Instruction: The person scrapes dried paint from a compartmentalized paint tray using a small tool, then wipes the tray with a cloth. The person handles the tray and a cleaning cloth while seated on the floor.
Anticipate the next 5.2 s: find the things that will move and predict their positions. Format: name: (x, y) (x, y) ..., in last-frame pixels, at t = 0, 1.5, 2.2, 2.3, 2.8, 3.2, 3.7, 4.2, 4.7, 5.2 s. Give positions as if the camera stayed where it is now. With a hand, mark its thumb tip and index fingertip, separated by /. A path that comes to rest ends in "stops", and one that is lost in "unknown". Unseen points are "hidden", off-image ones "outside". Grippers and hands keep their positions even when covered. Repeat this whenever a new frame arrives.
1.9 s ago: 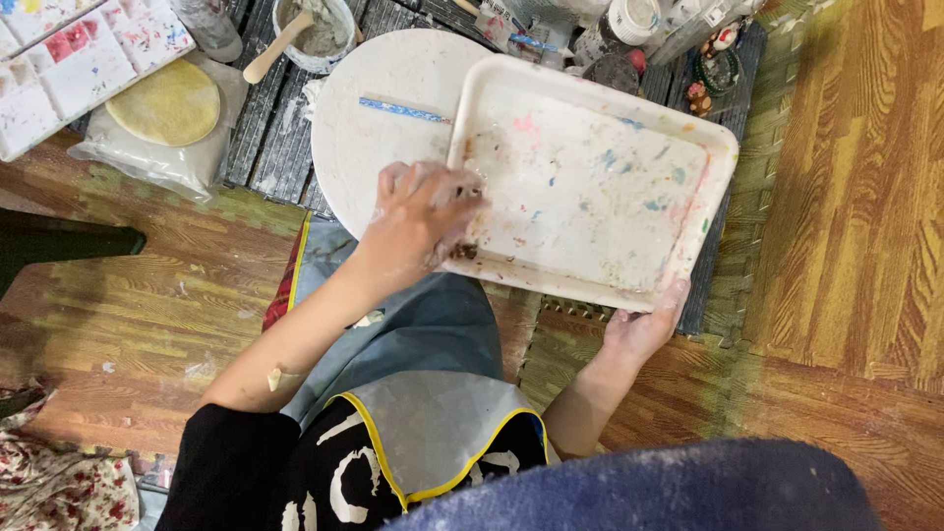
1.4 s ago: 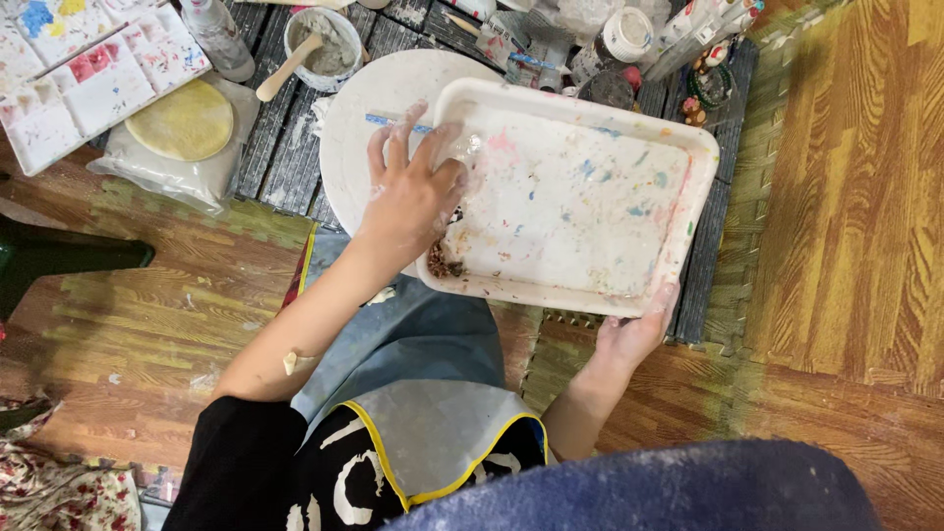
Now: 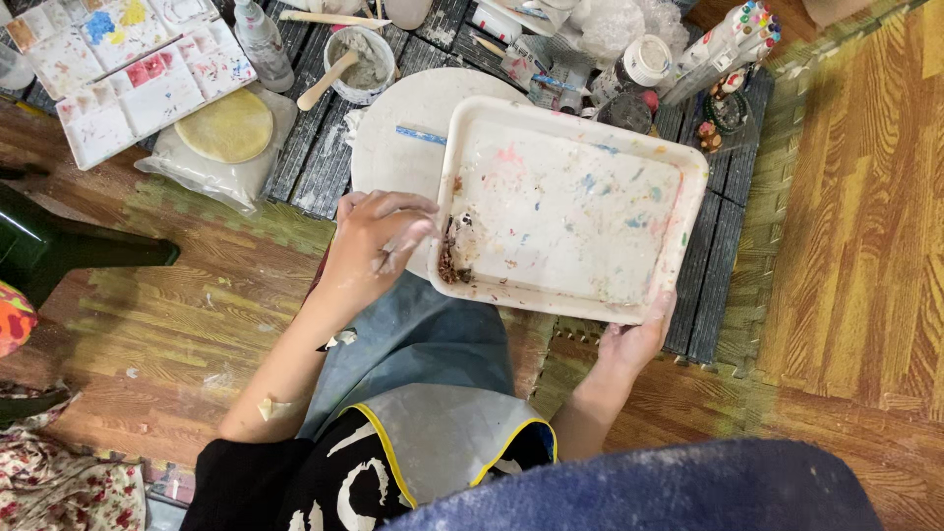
white paint-stained tray: (568, 211) (495, 195) (497, 208) (525, 198) (575, 191) (578, 198) (718, 224) (715, 270) (708, 296) (701, 293)
crumpled clear plastic wrap: (627, 22) (627, 22) (627, 22) (627, 22) (627, 22) (627, 22) (629, 16) (630, 11) (631, 8) (681, 29)
left hand: (427, 230)/(432, 228) (350, 237)/(359, 207) (357, 201)/(379, 200) (376, 203)/(394, 190) (429, 185)/(435, 174) (432, 194)/(435, 184) (418, 181)/(415, 171) (448, 146)/(444, 128) (653, 65)/(683, 25) unknown
right hand: (670, 297)/(668, 277) (606, 263)/(610, 236) (602, 287)/(584, 271) (615, 292)/(599, 273) (637, 294)/(618, 278) (637, 307)/(629, 290) (709, 367)/(705, 353) (697, 376)/(702, 371) (675, 405)/(677, 387) (664, 401)/(672, 392)

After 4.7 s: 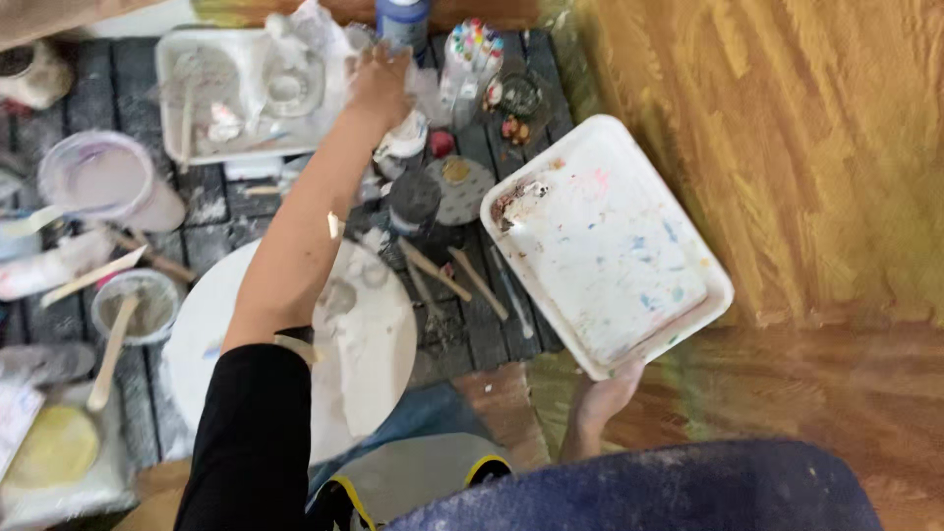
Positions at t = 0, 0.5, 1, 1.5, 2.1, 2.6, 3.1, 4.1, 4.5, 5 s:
white paint-stained tray: (606, 246) (602, 242) (631, 253) (703, 266) (642, 238) (634, 215) (600, 209) (685, 229) (668, 242) (478, 238)
crumpled clear plastic wrap: (354, 71) (401, 68) (462, 65) (521, 193) (497, 210) (528, 205) (537, 204) (557, 187) stops
thin metal ball-tipped tool: (510, 292) (510, 292) (510, 292) (510, 292) (510, 292) (510, 292) (510, 292) (513, 289) (474, 292) (484, 287)
slim wooden sculpting tool: (478, 282) (478, 282) (478, 282) (478, 282) (478, 282) (478, 282) (478, 282) (478, 282) (471, 276) (452, 280)
right hand: (637, 364)/(633, 340) (629, 363)/(635, 343) (639, 380)/(646, 363) (693, 413)/(714, 413) (660, 346)/(670, 335) (671, 314)/(675, 310) (669, 313)/(683, 302) (705, 335)/(725, 331) (675, 363)/(708, 362) (580, 308)/(586, 284)

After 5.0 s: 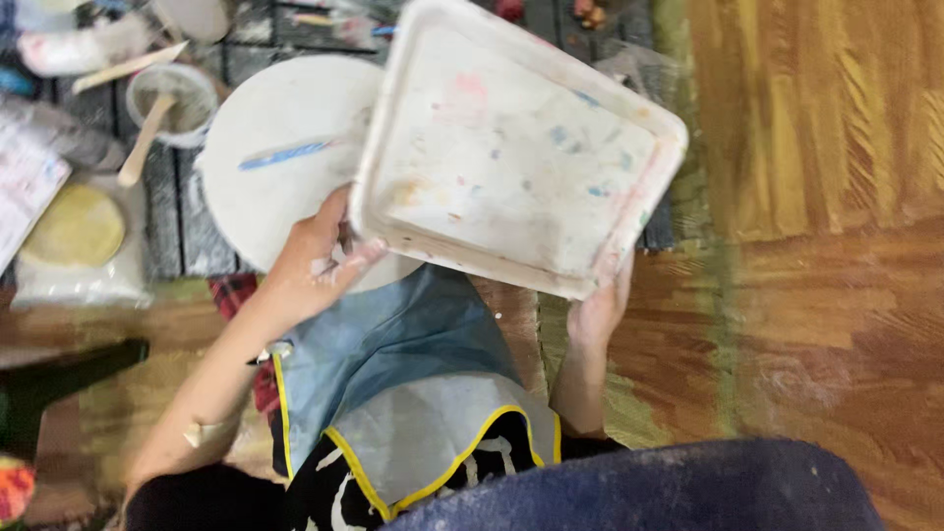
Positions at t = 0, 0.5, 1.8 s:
white paint-stained tray: (519, 148) (228, 199) (120, 241)
thin metal ball-tipped tool: (509, 209) (528, 202) (528, 202)
slim wooden sculpting tool: (486, 181) (448, 176) (448, 176)
left hand: (375, 246)/(361, 189) (171, 338)/(115, 309) (86, 381)/(63, 363)
right hand: (609, 256)/(622, 231) (444, 219)/(442, 181) (395, 138)/(357, 86)

